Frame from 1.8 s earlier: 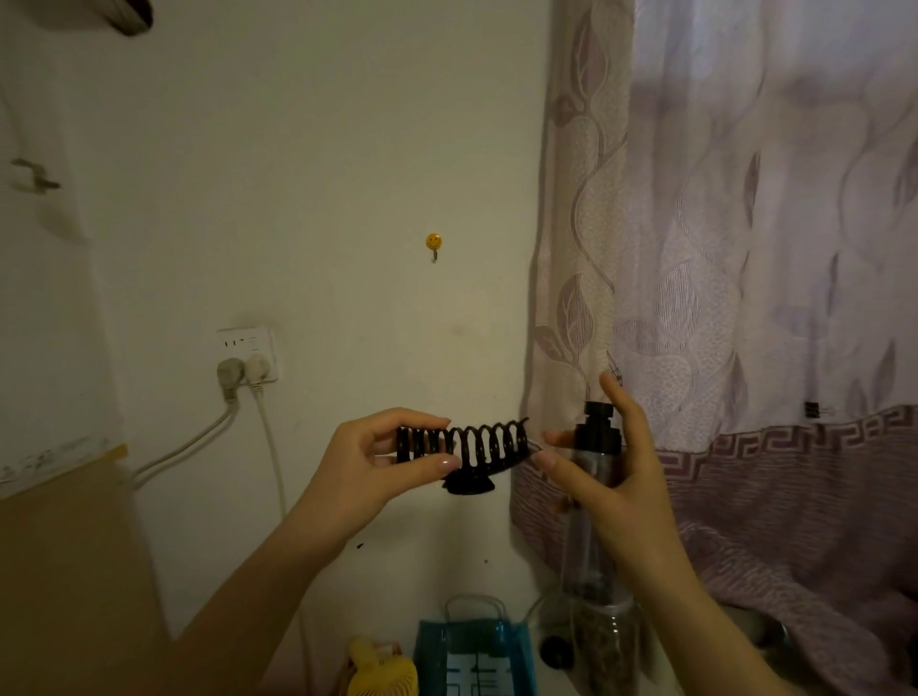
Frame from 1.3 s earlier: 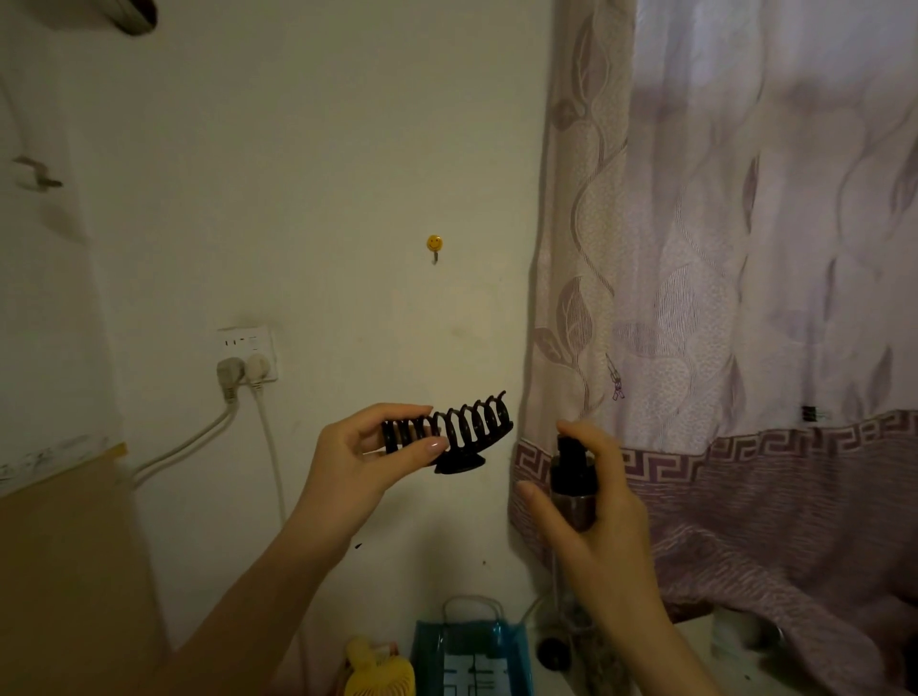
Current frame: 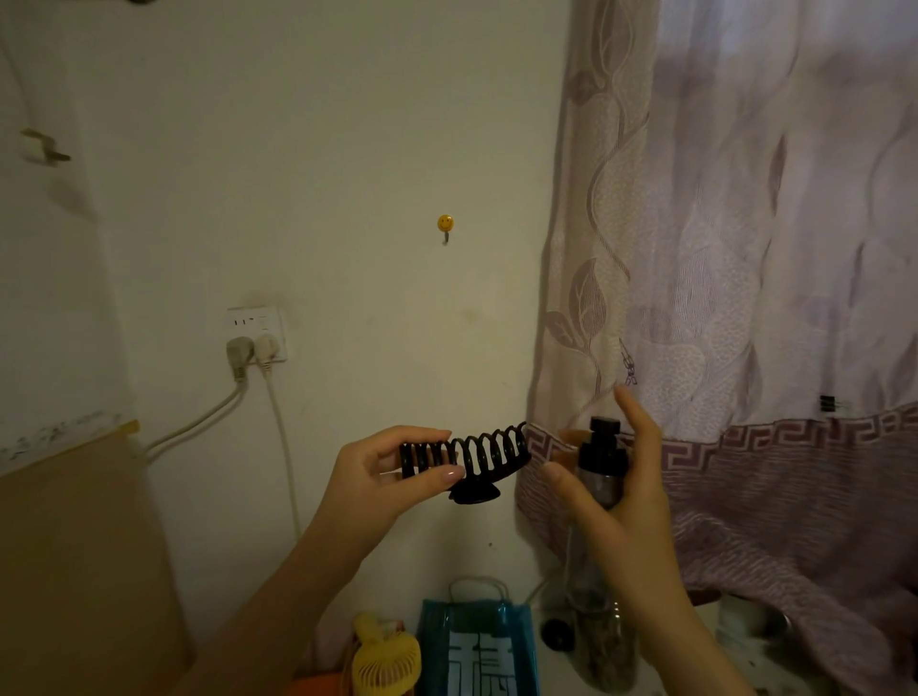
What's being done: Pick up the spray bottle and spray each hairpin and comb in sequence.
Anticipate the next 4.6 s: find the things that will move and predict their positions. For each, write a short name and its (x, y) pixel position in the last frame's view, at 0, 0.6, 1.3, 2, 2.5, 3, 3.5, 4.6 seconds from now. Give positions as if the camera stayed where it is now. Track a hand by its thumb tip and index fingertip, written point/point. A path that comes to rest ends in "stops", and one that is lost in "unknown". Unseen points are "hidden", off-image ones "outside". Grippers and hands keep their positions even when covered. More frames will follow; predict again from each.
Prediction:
clear spray bottle with black pump: (595, 514) (539, 567) outside outside outside outside outside outside
black ribbed claw hair clip: (468, 459) (435, 528) outside outside outside outside outside outside
left hand: (454, 473)/(451, 436) (418, 549)/(414, 509) outside outside outside outside outside outside
right hand: (549, 474)/(608, 386) (485, 530)/(521, 449) outside outside outside outside outside outside

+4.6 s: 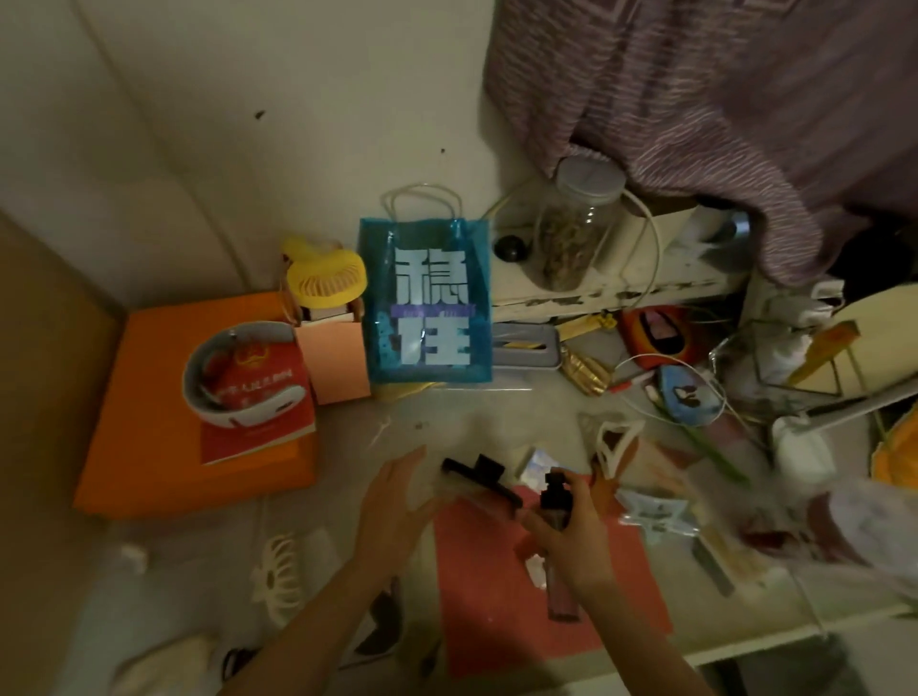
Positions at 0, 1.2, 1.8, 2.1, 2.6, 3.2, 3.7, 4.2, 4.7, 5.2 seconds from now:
clear spray bottle with black pump: (559, 545) (605, 514) (584, 458) (601, 415) (669, 308) outside hidden hidden hidden hidden
black and clear rectangular hair clip: (478, 488) (494, 493) (512, 408) (526, 378) (573, 284) outside hidden hidden hidden hidden
left hand: (458, 490)/(422, 445) (490, 463)/(491, 459) (486, 389)/(490, 386) (504, 356)/(503, 356) (573, 294)/(553, 201) outside unknown
right hand: (520, 513)/(546, 474) (565, 487)/(581, 457) (551, 427)/(575, 385) (568, 378)/(592, 332) (628, 250)/(658, 192) outside unknown

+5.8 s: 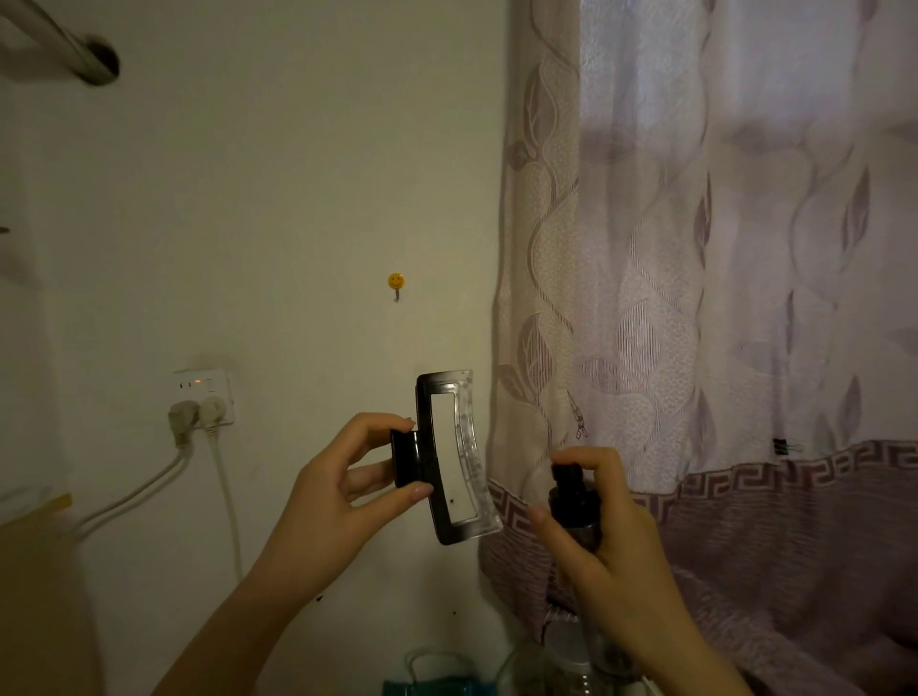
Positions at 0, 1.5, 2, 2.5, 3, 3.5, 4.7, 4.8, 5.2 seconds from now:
clear spray bottle with black pump: (591, 565) (609, 556) (600, 568) (578, 598) (574, 620) (578, 602) (581, 603) (579, 604) (568, 621)
black and clear rectangular hair clip: (449, 456) (486, 582) (485, 548) (483, 535) (471, 547) (476, 584) (488, 591) (487, 582) (483, 583)
left hand: (430, 496)/(421, 435) (464, 579)/(483, 519) (472, 543)/(454, 454) (448, 533)/(441, 495) (434, 529)/(429, 509) (456, 555)/(451, 518) (477, 562)/(456, 486) (489, 577)/(449, 492) (478, 570)/(450, 505)
right hand: (533, 512)/(549, 473) (542, 531)/(537, 441) (545, 519)/(558, 460) (547, 537)/(566, 493) (523, 577)/(548, 523) (510, 612)/(532, 495) (511, 599)/(532, 507) (510, 588)/(533, 507) (516, 582)/(535, 529)

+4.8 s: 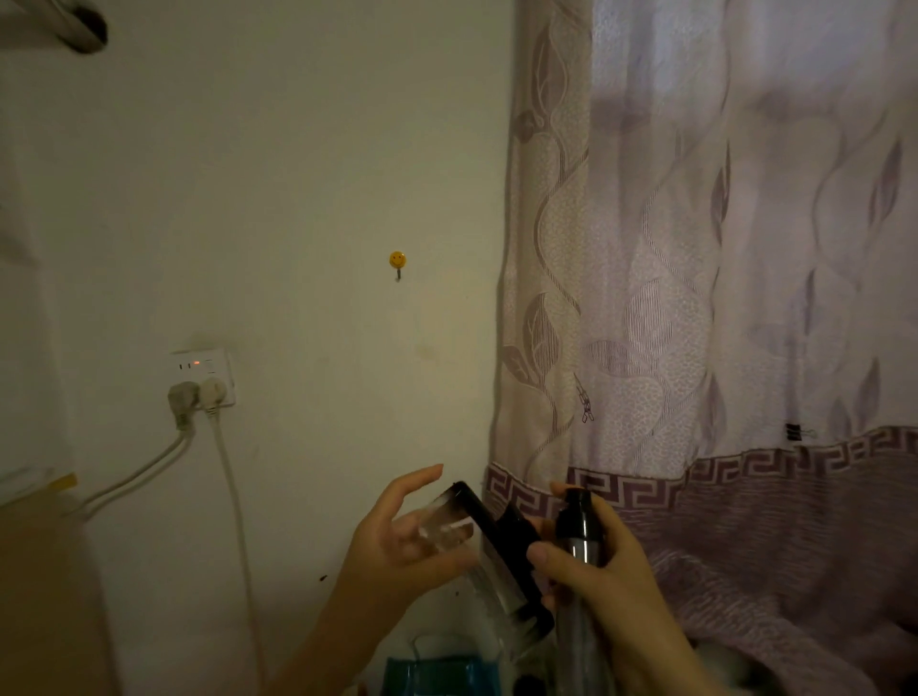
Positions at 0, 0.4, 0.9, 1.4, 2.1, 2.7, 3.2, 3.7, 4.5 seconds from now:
clear spray bottle with black pump: (582, 591) (571, 608) (590, 578) (606, 502) (621, 517) (577, 594) outside outside outside
black and clear rectangular hair clip: (488, 568) (484, 569) (453, 520) (437, 462) (443, 480) (453, 536) (424, 640) outside outside
left hand: (489, 563)/(449, 476) (478, 555)/(450, 489) (438, 492)/(422, 448) (418, 431)/(401, 389) (420, 447)/(410, 398) (443, 500)/(421, 453) (413, 603)/(401, 544) outside outside
right hand: (511, 574)/(536, 491) (518, 568)/(538, 514) (537, 538)/(573, 452) (544, 459)/(566, 408) (559, 455)/(582, 419) (512, 559)/(549, 447) (462, 666)/(494, 564) outside outside

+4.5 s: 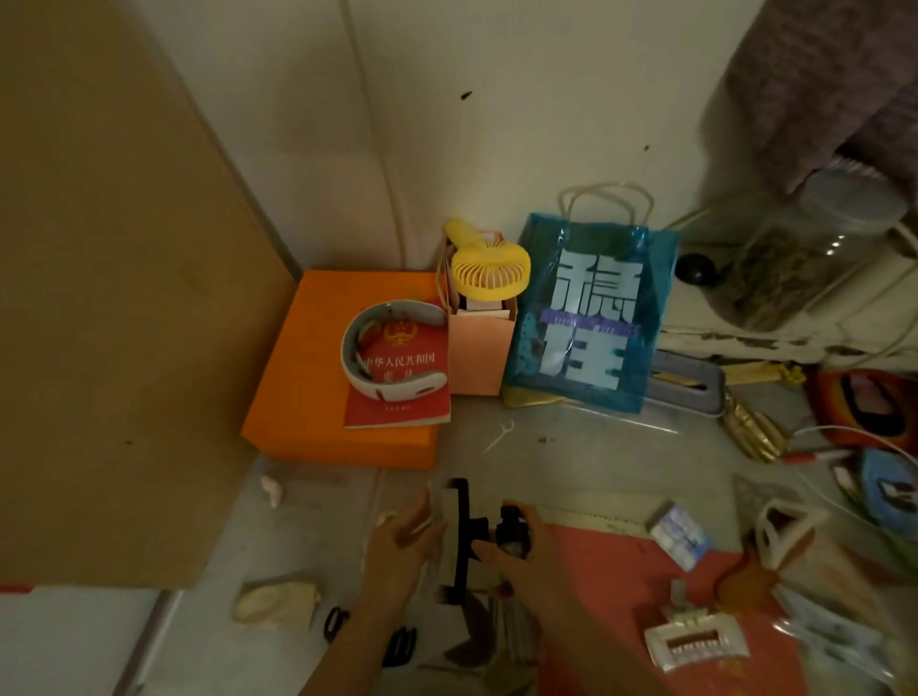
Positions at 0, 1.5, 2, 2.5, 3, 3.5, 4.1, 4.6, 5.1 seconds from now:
clear spray bottle with black pump: (514, 581) (544, 584) (709, 635) (809, 685) (825, 686) (850, 590) outside hidden hidden
pearly white rectangular hair clip: (696, 641) (696, 641) (696, 641) (696, 641) (705, 618) (789, 522) outside hidden hidden
left hand: (443, 519)/(439, 486) (434, 513)/(425, 500) (606, 559)/(595, 514) unknown
right hand: (471, 546)/(496, 504) (495, 545)/(522, 507) (659, 584)/(680, 534) (746, 628)/(773, 581) (757, 623)/(781, 585) (796, 524)/(818, 472) outside unknown

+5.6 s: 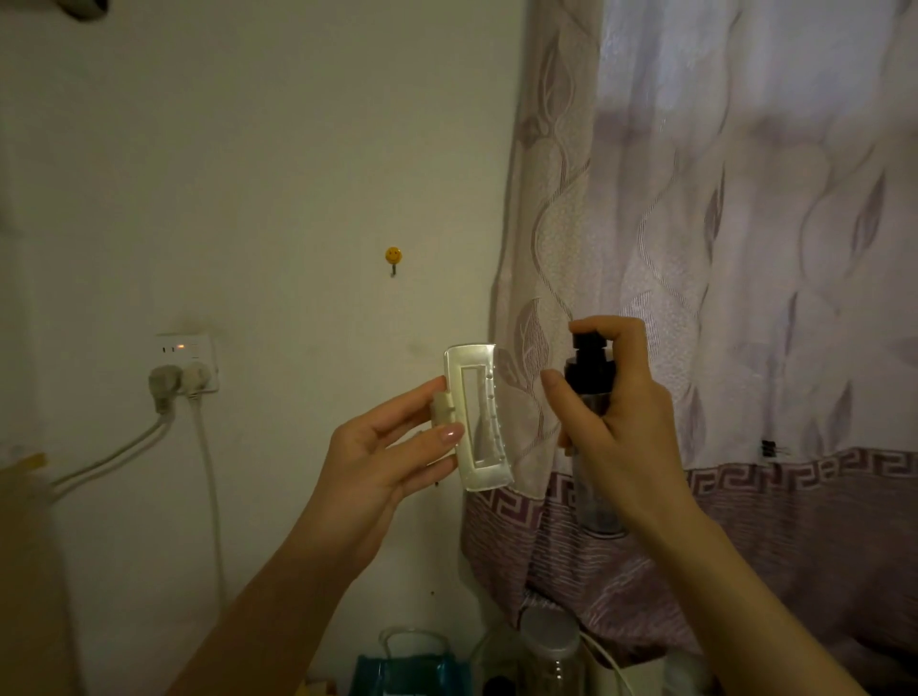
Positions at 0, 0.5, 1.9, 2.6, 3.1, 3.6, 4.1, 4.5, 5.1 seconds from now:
clear spray bottle with black pump: (597, 433) (586, 454) (577, 521) (587, 521) (595, 500) (607, 491) (606, 518) (610, 518) (610, 544)
pearly white rectangular hair clip: (476, 416) (468, 407) (474, 405) (491, 434) (478, 463) (464, 447) (449, 434) (456, 436) (470, 474)
left hand: (453, 440)/(453, 381) (435, 433)/(438, 371) (448, 433)/(448, 370) (475, 455)/(450, 362) (444, 434)/(448, 409) (421, 432)/(422, 408) (401, 425)/(401, 403) (409, 427)/(410, 404) (424, 463)/(424, 432)
right hand: (544, 368)/(569, 337) (540, 382)/(562, 358) (532, 462)/(571, 372) (536, 469)/(555, 403) (535, 460)/(544, 393) (556, 438)/(589, 355) (548, 445)/(576, 417) (558, 437)/(585, 423) (558, 492)/(589, 403)

